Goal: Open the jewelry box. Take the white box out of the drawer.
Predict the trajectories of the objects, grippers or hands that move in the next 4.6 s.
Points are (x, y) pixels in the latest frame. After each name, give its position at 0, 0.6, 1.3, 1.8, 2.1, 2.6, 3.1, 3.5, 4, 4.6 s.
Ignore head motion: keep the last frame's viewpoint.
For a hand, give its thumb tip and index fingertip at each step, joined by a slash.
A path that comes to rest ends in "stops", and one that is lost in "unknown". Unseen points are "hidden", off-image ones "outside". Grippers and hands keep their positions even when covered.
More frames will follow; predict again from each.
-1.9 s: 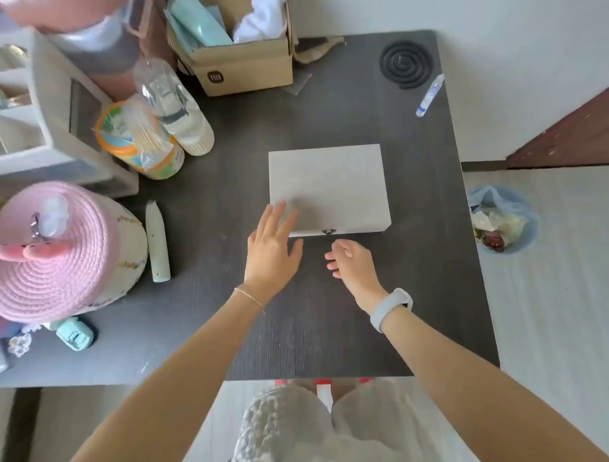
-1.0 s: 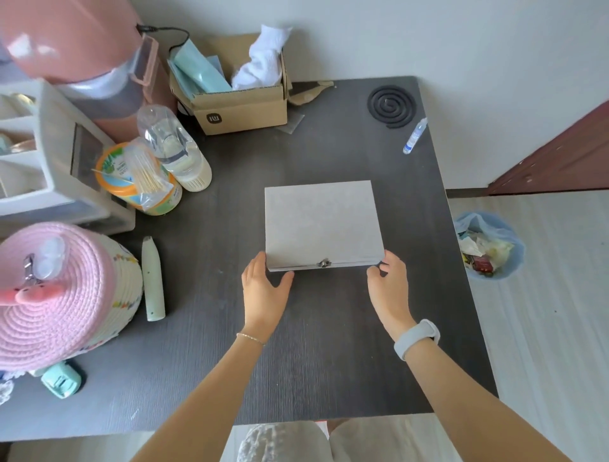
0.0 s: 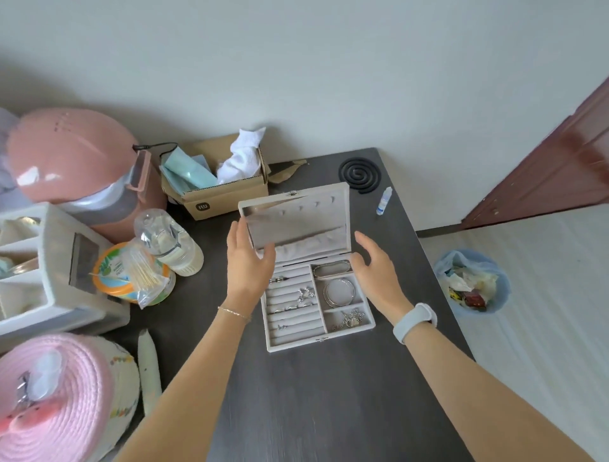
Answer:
grey jewelry box: (306, 265) (276, 260) (276, 260) hidden hidden hidden hidden hidden hidden hidden
left hand: (269, 242)/(242, 215) (393, 413)/(396, 392) outside outside unknown
right hand: (355, 250)/(353, 227) outside outside unknown

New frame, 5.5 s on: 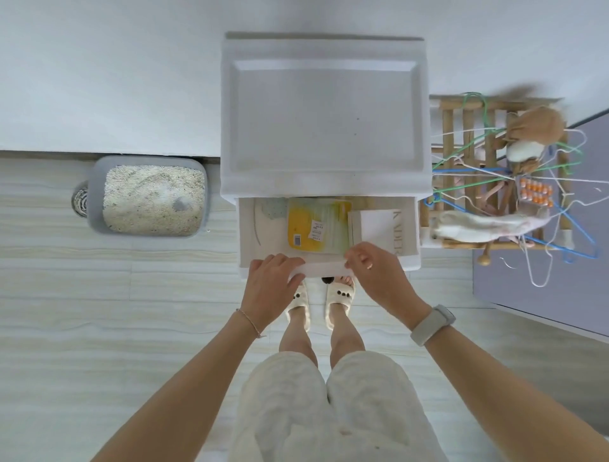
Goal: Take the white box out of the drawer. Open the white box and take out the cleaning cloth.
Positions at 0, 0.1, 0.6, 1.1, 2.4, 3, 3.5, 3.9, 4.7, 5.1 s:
white plastic drawer: (328, 238) (327, 242) (324, 246) (323, 237) (299, 289) hidden hidden hidden hidden hidden
white KADER box lid: (383, 231) (383, 231) (372, 249) (381, 230) (138, 444) outside outside outside outside outside
white box base with black lining: (356, 230) (359, 228) (373, 219) (391, 208) (168, 354) outside outside outside outside outside
left hand: (299, 268)/(302, 256) (297, 274)/(299, 262) (291, 280)/(294, 273) (297, 270)/(292, 254) (113, 443)/(114, 426) outside outside outside outside outside
right hand: (348, 251)/(343, 256) (343, 232)/(340, 231) (360, 262)/(348, 222) (377, 227)/(406, 200) (172, 385)/(176, 332) outside outside outside outside outside

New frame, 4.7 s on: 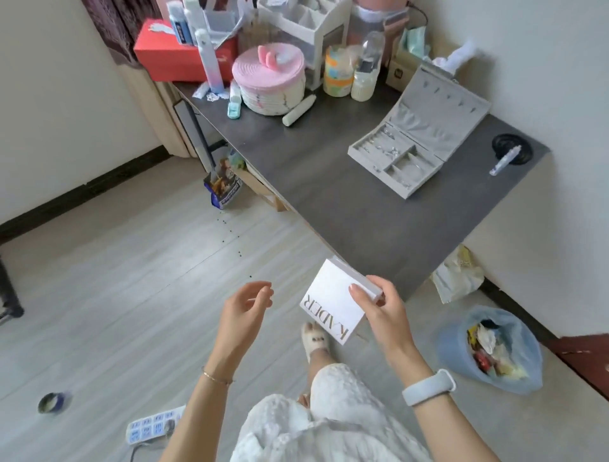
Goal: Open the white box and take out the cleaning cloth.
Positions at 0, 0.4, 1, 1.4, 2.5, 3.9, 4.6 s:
white KADER box lid: (336, 301) (310, 147) (306, 85) (310, 89) (324, 75) (337, 74) (328, 59)
white box base with black lining: (358, 279) (328, 132) (318, 86) (322, 92) (332, 80) (347, 80) (346, 92)
left hand: (267, 287)/(276, 285) (265, 128)/(271, 130) (316, 67)/(321, 85) (320, 74)/(326, 89) (338, 55)/(353, 75) (332, 85)/(355, 62) (330, 62)/(354, 50)
right hand: (352, 286)/(364, 275) (323, 131)/(332, 130) (315, 78)/(323, 86) (319, 76)/(331, 87) (331, 69)/(347, 74) (346, 71)/(339, 80) (358, 72)/(342, 89)

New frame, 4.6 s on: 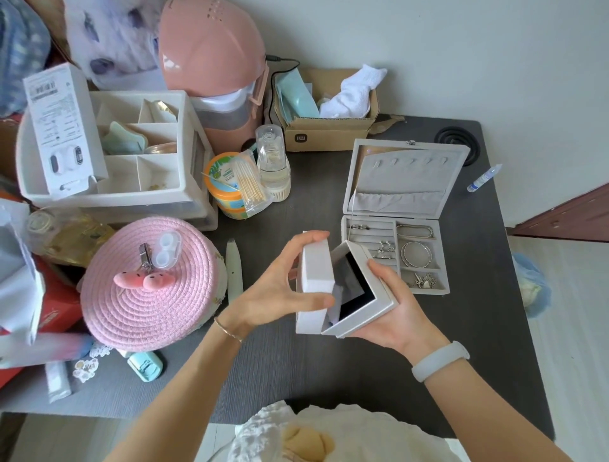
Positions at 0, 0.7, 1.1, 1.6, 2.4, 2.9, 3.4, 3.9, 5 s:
white KADER box lid: (314, 286) (289, 270) (288, 267) (286, 262) (280, 249) (272, 266) (274, 258) (284, 264) (280, 262)
white box base with black lining: (359, 290) (345, 267) (333, 272) (344, 268) (333, 266) (276, 245) (275, 243) (282, 251) (282, 253)
pale lavender cleaning cloth: (336, 303) (327, 272) (317, 270) (328, 264) (292, 267) hidden hidden hidden (316, 275)
small clear printed packet: (344, 280) (325, 263) (297, 261) (294, 263) hidden hidden hidden hidden hidden
left hand: (331, 299)/(331, 234) (277, 250)/(282, 250) (301, 267)/(279, 251) (280, 258)/(261, 246) (300, 257)/(299, 262) (242, 246)/(256, 250) (263, 247)/(263, 248) (265, 246)/(259, 253) (313, 258)/(316, 261)
right hand: (362, 261)/(326, 267) (355, 251)/(335, 247) (335, 250)/(342, 236) (361, 250)/(366, 234) (343, 252)/(352, 236) (299, 260)/(283, 233) (281, 249)/(297, 224) (297, 244)/(304, 227) (319, 274)/(318, 276)

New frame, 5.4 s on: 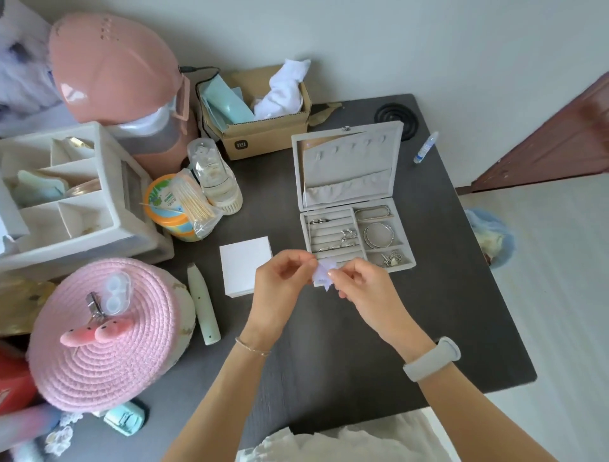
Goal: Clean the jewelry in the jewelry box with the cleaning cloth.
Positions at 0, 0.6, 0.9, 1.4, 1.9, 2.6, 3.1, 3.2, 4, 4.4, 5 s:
pale lavender cleaning cloth: (324, 273) (385, 253) (399, 227) (414, 219) (405, 228) (412, 226) (409, 231) (412, 232) (407, 231) (405, 235) (409, 225)
silver ring: hidden hidden (338, 211) (351, 211) (420, 207) (433, 218) hidden hidden hidden hidden hidden
left hand: (313, 263)/(317, 261) (372, 226)/(380, 222) (324, 230)/(327, 211) (344, 214)/(344, 214) (394, 224)/(400, 219) (406, 228)/(415, 219) (407, 226)/(411, 213) (408, 229)/(419, 217) (397, 232)/(408, 233) (394, 237)/(411, 228) (410, 229)/(412, 221)
right hand: (328, 269)/(336, 282) (395, 244)/(398, 244) (408, 219)/(407, 216) (417, 212)/(414, 211) (409, 210)/(396, 221) (406, 228)/(401, 225) (411, 230)/(411, 230) (409, 230)/(411, 231) (409, 233)/(409, 240) (410, 232)/(414, 230) (411, 224)/(410, 234)

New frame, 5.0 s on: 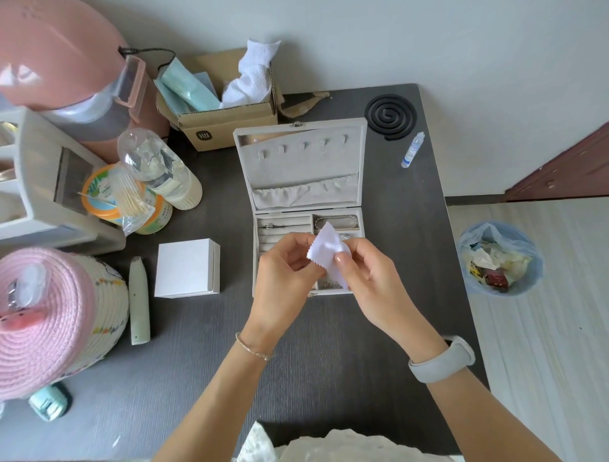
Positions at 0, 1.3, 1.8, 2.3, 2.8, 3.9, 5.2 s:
pale lavender cleaning cloth: (328, 251) (341, 279) (349, 265) (344, 241) (316, 262) (332, 255) (331, 262)
second silver ring: (269, 225) (269, 225) (265, 226) (321, 249) (316, 260) (316, 255) (329, 259)
left hand: (329, 256)/(328, 248) (246, 282)/(248, 269) (259, 255)/(262, 242) (317, 256)/(318, 253) (320, 261)/(319, 265) (314, 259)/(322, 258) (335, 264)/(329, 258)
right hand: (332, 250)/(330, 262) (345, 275)/(342, 293) (352, 263)/(348, 275) (347, 245)/(345, 247) (319, 268)/(316, 269) (331, 252)/(323, 267) (336, 256)/(319, 261)

